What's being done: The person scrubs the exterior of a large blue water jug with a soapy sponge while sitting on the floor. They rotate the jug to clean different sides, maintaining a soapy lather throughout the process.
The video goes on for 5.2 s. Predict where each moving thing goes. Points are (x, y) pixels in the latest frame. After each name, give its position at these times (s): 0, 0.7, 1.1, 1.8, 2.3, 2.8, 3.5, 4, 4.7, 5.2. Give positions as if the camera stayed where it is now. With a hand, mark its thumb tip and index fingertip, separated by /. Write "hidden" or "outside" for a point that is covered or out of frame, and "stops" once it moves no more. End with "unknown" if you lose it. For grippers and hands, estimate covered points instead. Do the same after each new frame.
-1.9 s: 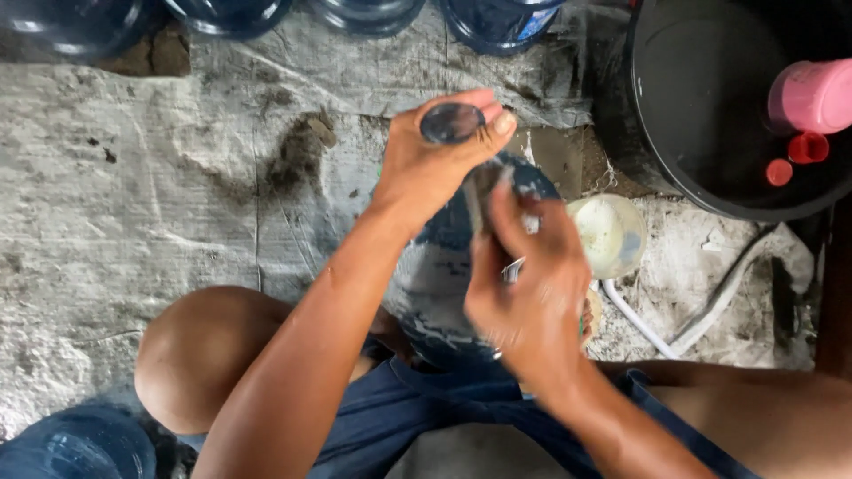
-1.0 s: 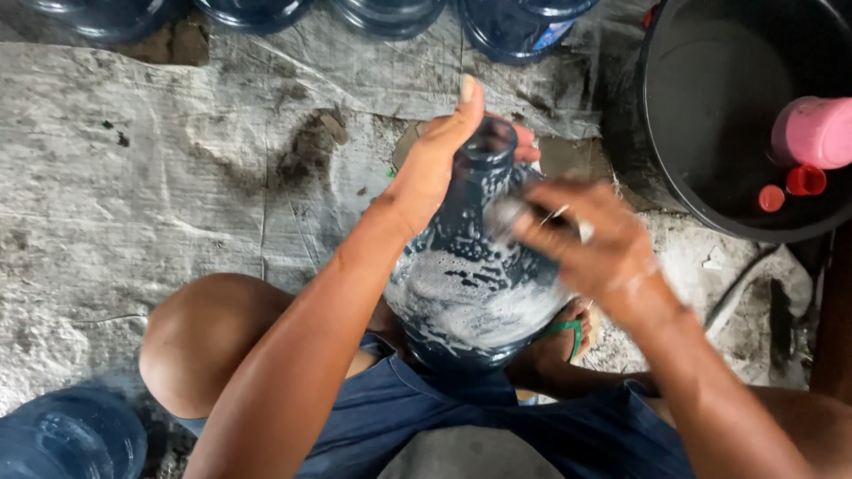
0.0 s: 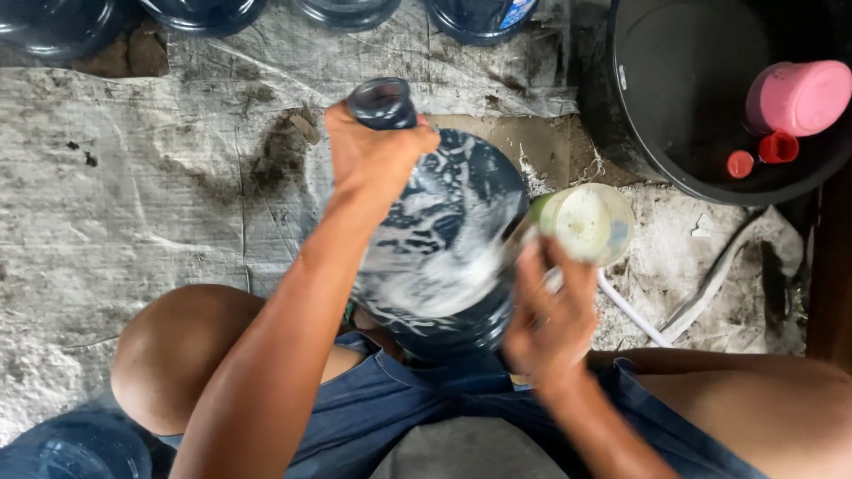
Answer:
dark scrubbing sponge: (527, 245) (512, 272) (512, 276) (523, 240) (452, 320) (461, 263) (472, 250) (466, 256) (482, 257) (528, 227)
left hand: (435, 141)/(421, 114) (416, 127)/(399, 103) (415, 128)/(400, 103) (424, 134)/(411, 111) (426, 132)/(413, 111) (431, 139)/(418, 114) (447, 147)/(437, 133) (449, 148)/(434, 135) (444, 152)/(430, 130) (431, 134)/(415, 120)
right hand: (534, 282)/(520, 249) (512, 302)/(506, 279) (515, 303)/(508, 274) (527, 281)/(514, 255) (462, 323)/(471, 307) (508, 308)/(471, 261) (526, 301)/(477, 245) (500, 310)/(474, 253) (505, 296)/(480, 253) (534, 269)/(528, 237)

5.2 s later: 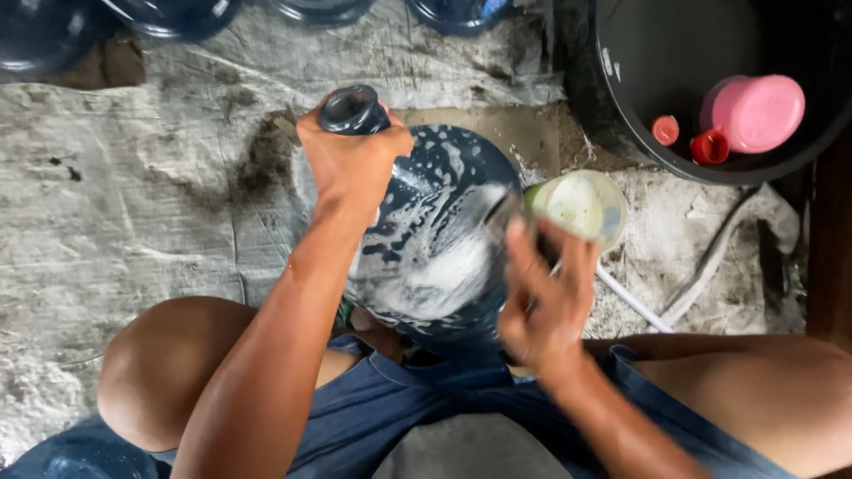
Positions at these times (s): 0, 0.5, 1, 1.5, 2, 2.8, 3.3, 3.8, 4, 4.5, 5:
large blue water jug: (429, 237) (424, 229) (425, 224) (430, 225) (437, 224) (433, 221) (429, 224) (438, 222) stops
dark scrubbing sponge: (513, 220) (483, 282) (525, 226) (488, 251) (464, 295) (428, 281) (497, 198) (423, 272) (492, 228) (515, 252) (610, 182)
left hand: (409, 129)/(391, 116) (391, 128)/(375, 118) (392, 125)/(371, 111) (398, 130)/(387, 116) (390, 121)/(375, 110) (389, 125)/(373, 118) (390, 123)/(370, 125) (396, 128)/(380, 124) (387, 120)/(370, 124) (381, 127)/(369, 127) (373, 120)/(345, 124)
right hand: (522, 262)/(511, 231) (490, 294)/(480, 280) (509, 256)/(512, 239) (506, 282)/(482, 247) (480, 325)/(474, 290) (477, 304)/(435, 280) (529, 274)/(481, 206) (485, 302)/(430, 266) (514, 262)/(479, 232) (511, 279)/(508, 256) (604, 209)/(611, 174)

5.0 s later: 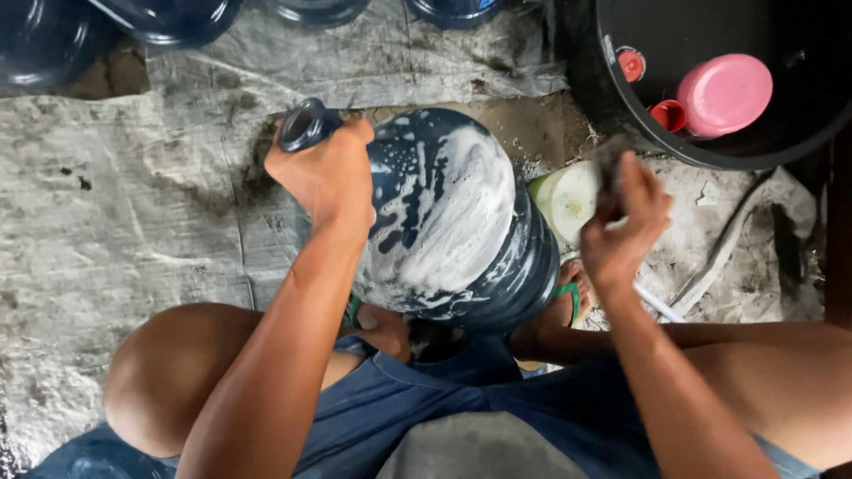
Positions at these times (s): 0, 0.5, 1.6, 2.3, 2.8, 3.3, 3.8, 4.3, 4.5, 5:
large blue water jug: (439, 220) (473, 228) (425, 209) (422, 210) (423, 214) (431, 212) (426, 215) stops
dark scrubbing sponge: (611, 173) (574, 202) (514, 187) (505, 181) (488, 217) (433, 276) (470, 182) (501, 196) (478, 262) (542, 178)
left hand: (367, 119)/(339, 124) (474, 181)/(459, 147) (354, 95)/(340, 100) (352, 90)/(329, 115) (363, 96)/(350, 105) (361, 99)/(348, 105) (362, 100)/(350, 113) (361, 100)/(344, 119) (365, 105)/(350, 112) (362, 109)/(343, 104)
right hand: (606, 201)/(612, 164) (569, 209)/(567, 193) (526, 228)/(513, 198) (497, 219)/(484, 210) (507, 264)/(482, 226) (469, 297)/(431, 275) (503, 249)/(450, 189) (515, 237)/(496, 202) (502, 279)/(477, 254) (552, 237)/(548, 180)

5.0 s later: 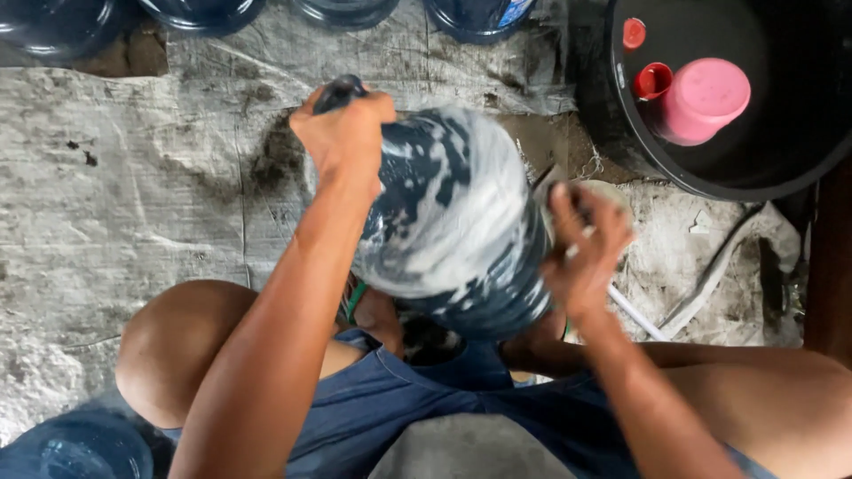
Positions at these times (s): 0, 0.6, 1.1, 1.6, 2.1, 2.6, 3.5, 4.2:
large blue water jug: (442, 220) (451, 229) (436, 235) (436, 239) (439, 241) (437, 238) (444, 243) (441, 236)
dark scrubbing sponge: (556, 194) (582, 220) (553, 189) (476, 263) (530, 190) (468, 247) (526, 173) (527, 221)
left hand: (393, 114)/(376, 108) (433, 114)/(410, 117) (427, 125)/(404, 103) (424, 126)/(404, 107) (431, 132)/(408, 115) (433, 139)/(417, 116) (445, 144)/(427, 126) (424, 128)/(402, 109)
right hand: (562, 252)/(562, 197) (586, 229)/(594, 226) (563, 230)/(562, 197) (515, 289)/(494, 249) (545, 264)/(525, 184) (515, 276)/(478, 229) (544, 242)/(511, 165) (527, 259)/(533, 220)

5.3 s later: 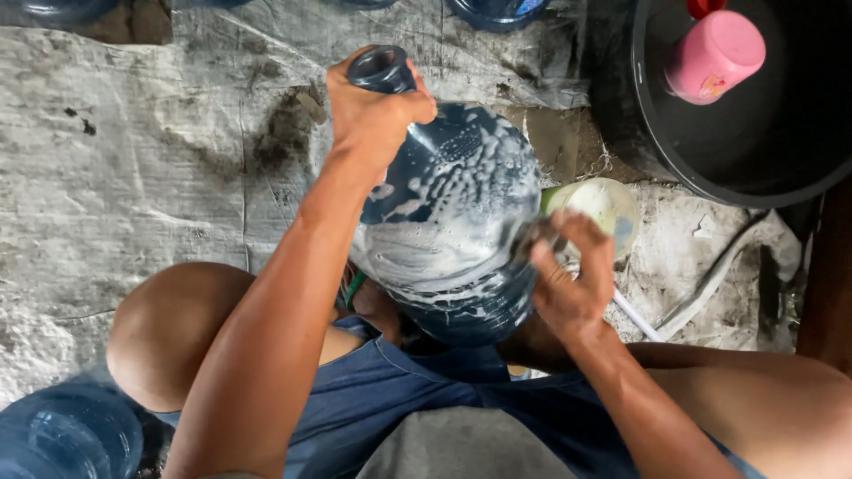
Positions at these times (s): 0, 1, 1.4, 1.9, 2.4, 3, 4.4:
large blue water jug: (446, 220) (441, 236) (445, 235) (454, 228) (451, 226) (445, 229) (445, 235)
dark scrubbing sponge: (535, 239) (540, 198) (554, 209) (472, 227) (475, 258) (523, 250) (552, 221)
left hand: (438, 103)/(413, 86) (430, 118)/(420, 109) (451, 126)/(435, 105) (461, 133)/(448, 112) (455, 133)/(443, 113) (437, 117)/(423, 93) (445, 134)/(433, 106)
right hand: (526, 258)/(534, 243) (535, 240)/(537, 206) (550, 248)/(561, 206) (511, 265)/(481, 221) (510, 295)/(486, 256) (521, 260)/(532, 245) (548, 249)/(545, 223)

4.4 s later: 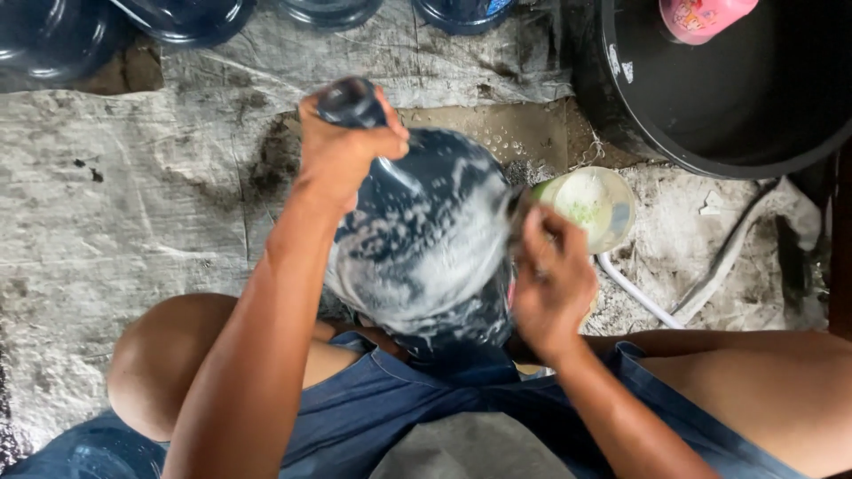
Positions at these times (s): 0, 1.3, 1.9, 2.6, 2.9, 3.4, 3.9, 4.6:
large blue water jug: (418, 242) (430, 227) (427, 237) (421, 226) (416, 229) (414, 230) (423, 242) (434, 247)
dark scrubbing sponge: (524, 216) (435, 250) (515, 179) (521, 254) (518, 244) (498, 254) (467, 185) (512, 173)
left hand: (406, 143)/(389, 117) (424, 137)/(407, 117) (419, 142)/(402, 112) (414, 133)/(392, 114) (401, 132)/(383, 112) (404, 138)/(386, 114) (425, 149)/(415, 129) (441, 155)/(432, 133)
right hand: (525, 244)/(516, 219) (474, 270)/(438, 242) (521, 205)/(520, 171) (516, 269)/(537, 240) (517, 258)/(533, 222) (504, 276)/(516, 240) (495, 212)/(462, 168) (529, 197)/(509, 157)

